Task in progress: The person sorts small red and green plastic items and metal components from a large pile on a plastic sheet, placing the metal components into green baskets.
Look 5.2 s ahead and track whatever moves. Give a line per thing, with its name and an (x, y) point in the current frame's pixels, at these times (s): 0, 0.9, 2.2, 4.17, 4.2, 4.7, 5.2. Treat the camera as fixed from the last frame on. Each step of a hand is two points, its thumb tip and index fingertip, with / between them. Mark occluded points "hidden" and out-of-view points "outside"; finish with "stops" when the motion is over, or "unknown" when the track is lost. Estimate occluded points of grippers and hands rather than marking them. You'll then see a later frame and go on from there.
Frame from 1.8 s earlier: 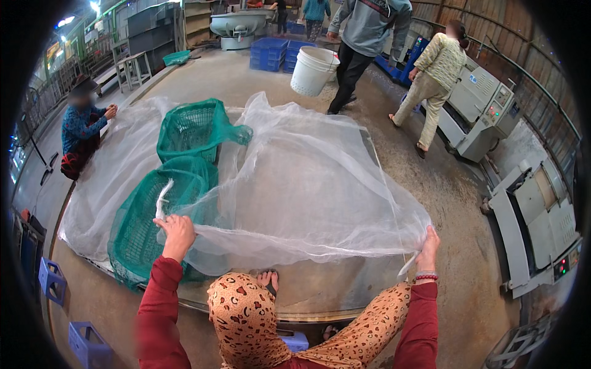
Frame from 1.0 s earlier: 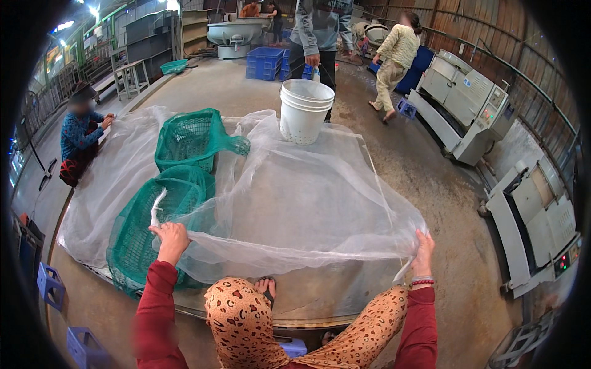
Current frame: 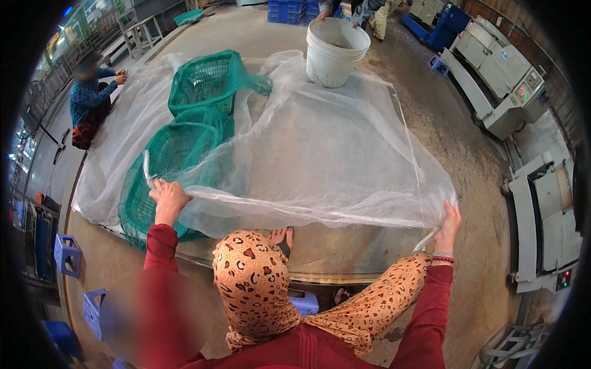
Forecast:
white translucent mesh sheet: (323, 152) (322, 156) (326, 158) (309, 160) (308, 160) (314, 159) (315, 157)
left hand: (190, 199)/(175, 191) (174, 169)/(157, 162) (171, 167)/(159, 161) (182, 184)/(172, 176) (182, 184)/(172, 176) (185, 176)/(173, 169) (188, 178)/(177, 169)
right hand: (447, 201)/(446, 194) (457, 203)/(458, 195) (463, 208)/(464, 198) (424, 223)/(421, 209) (424, 222)/(420, 208) (430, 222)/(426, 207) (435, 222)/(429, 211)

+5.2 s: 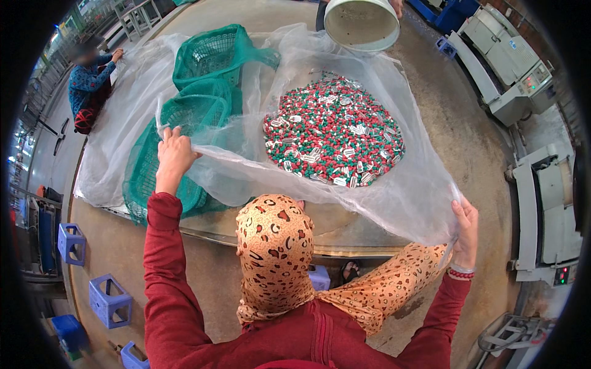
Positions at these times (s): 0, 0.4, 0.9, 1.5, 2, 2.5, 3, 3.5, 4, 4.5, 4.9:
white translucent mesh sheet: (331, 132) (323, 137) (319, 154) (306, 135) stops
handful of silver metal buckles: hidden hidden hidden hidden hidden hidden (311, 163) (316, 156) (306, 176) (319, 157) (331, 162)
left hand: (197, 155)/(186, 146) (207, 162)/(195, 153) (222, 228)/(216, 226) (228, 231)/(225, 230) (263, 134)/(263, 125) (343, 185)/(346, 173) (313, 179)/(310, 170) (317, 159)/(318, 163) (308, 183)/(303, 175) (317, 159)/(319, 152) (335, 162)/(334, 169)
right hand: (453, 201)/(447, 190) (458, 204)/(455, 191) (425, 253)/(419, 239) (374, 180)/(372, 160) (355, 158)/(363, 142) (349, 181)/(349, 158) (340, 166)/(339, 157) (338, 188)/(332, 169) (349, 166)/(348, 161) (337, 155)/(334, 147) (340, 161)/(339, 145)

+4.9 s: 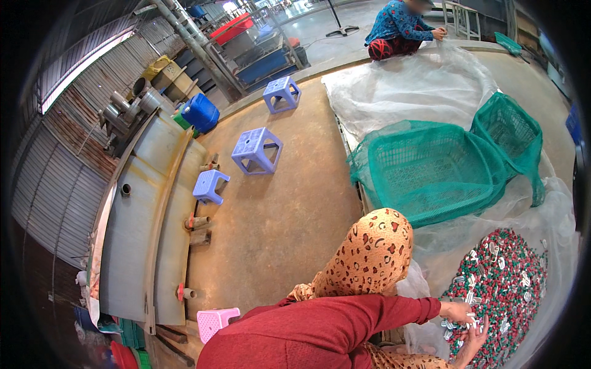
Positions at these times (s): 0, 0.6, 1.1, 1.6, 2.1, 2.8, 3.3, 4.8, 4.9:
handful of silver metal buckles: (470, 318) (455, 302) (465, 298) (459, 319) (469, 292) (455, 294) (462, 291) (477, 281) (477, 280)
handful of silver metal buckles: (479, 326) (471, 332) (464, 336) (471, 360) (449, 334) (451, 350) (446, 327) (487, 314) (488, 315)
left hand: (471, 322)/(464, 323) (445, 314)/(452, 302) (457, 311)/(466, 297) (453, 326)/(452, 325) (479, 289)/(480, 296) (462, 294)/(460, 295) (457, 298)/(460, 292) (481, 293)/(489, 283) (481, 291)/(488, 282)
right hand: (472, 326)/(487, 315) (450, 330)/(464, 330) (468, 330)/(470, 331) (469, 348)/(476, 339) (461, 330)/(465, 331) (469, 341)/(471, 339) (456, 326)/(455, 327) (490, 300)/(497, 292) (490, 300)/(497, 291)

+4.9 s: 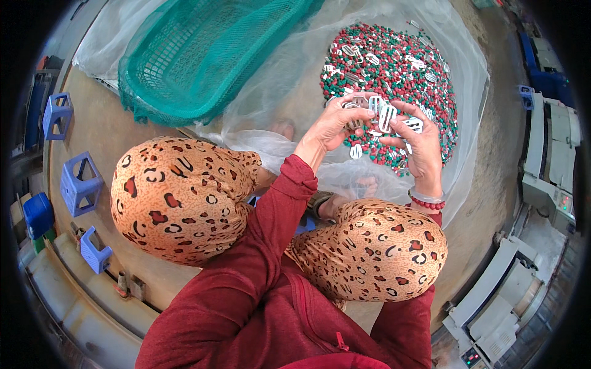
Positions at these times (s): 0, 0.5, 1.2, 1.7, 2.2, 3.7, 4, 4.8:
handful of silver metal buckles: (356, 110) (342, 114) (321, 111) (321, 111) hidden hidden hidden hidden
handful of silver metal buckles: (399, 120) (403, 123) (393, 121) (387, 127) (390, 128) (210, 40) stops
handful of silver metal buckles: hidden hidden hidden hidden hidden (320, 117) (310, 108) (329, 105)
few silver metal buckles: hidden hidden hidden hidden hidden hidden (357, 149) (371, 125)
left hand: (372, 114)/(373, 97) (344, 113)/(344, 106) (385, 121)/(387, 104) (384, 111)/(378, 113) (367, 92)/(363, 99) (311, 127)/(313, 112) (316, 116)/(315, 110) (331, 105)/(331, 107)
right hand: (394, 120)/(394, 104) (399, 119)/(400, 111) (393, 122)/(394, 108) (388, 128)/(390, 112) (392, 129)/(397, 111) (347, 158)/(355, 147) (356, 150)/(361, 139) (368, 130)/(371, 126)

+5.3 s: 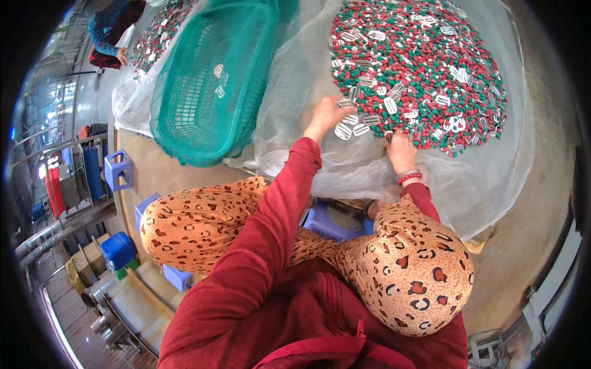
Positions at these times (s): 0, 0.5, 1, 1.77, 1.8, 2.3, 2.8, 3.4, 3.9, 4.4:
handful of silver metal buckles: (345, 103) (342, 115) (346, 117) (357, 128) (356, 127) (180, 57) (199, 90) stops
few silver metal buckles: (390, 137) (373, 121) (390, 121) hidden hidden hidden hidden hidden hidden hidden
handful of silver metal buckles: hidden hidden hidden hidden hidden hidden hidden (342, 74) (379, 86) (381, 90)
few silver metal buckles: hidden hidden hidden hidden hidden hidden hidden (385, 101) (396, 100) (406, 100)
left hand: (353, 110)/(344, 100) (353, 125)/(348, 121) (356, 133)/(357, 119) (352, 112)/(360, 112) (350, 111)/(359, 111) (161, 66)/(169, 53) (354, 94)/(351, 78) (348, 80)/(347, 69) (379, 94)/(372, 90) (368, 86)/(374, 90)
right hand: (385, 145)/(397, 135) (379, 128)/(378, 116) (392, 129)/(389, 123) (360, 148)/(355, 119) (358, 151)/(352, 121) (407, 112)/(399, 99) (401, 107)/(400, 69) (402, 95)/(395, 92) (391, 116)/(385, 104) (414, 96)/(414, 94)

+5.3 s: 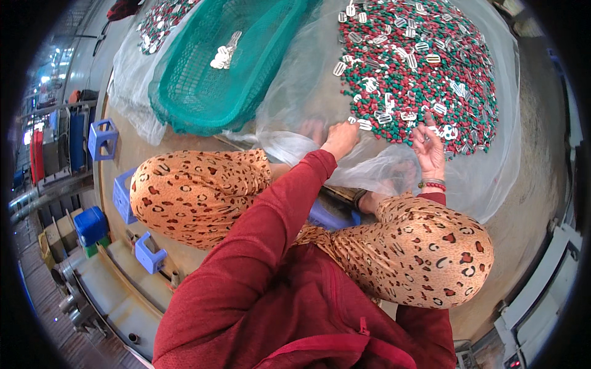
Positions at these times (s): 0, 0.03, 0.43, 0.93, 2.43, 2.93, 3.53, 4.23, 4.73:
handful of silver metal buckles: (353, 123) (353, 123) (347, 125) (362, 116) (219, 54) stops
few silver metal buckles: (426, 140) (425, 142) (379, 118) (409, 132) hidden hidden hidden hidden hidden
handful of silver metal buckles: hidden hidden hidden hidden hidden (439, 131) (397, 119) (421, 116) (406, 122)
silver metal buckle: hidden hidden hidden hidden (349, 129) (342, 110) (361, 92) (372, 92) (360, 86)
left hand: (357, 138)/(353, 127) (358, 137)/(354, 127) (353, 127)/(345, 122) (362, 124)/(361, 120) (307, 21)/(305, 20) (342, 126)/(339, 115) (357, 113)/(356, 106) (372, 113)/(375, 93) (360, 84)/(360, 89)
right hand: (425, 132)/(424, 112) (425, 134)/(424, 114) (378, 125)/(386, 114) (415, 125)/(408, 110) (442, 118)/(450, 100) (425, 138)/(456, 129) (395, 121)/(417, 102) (412, 118)/(421, 115) (407, 108)/(407, 97)

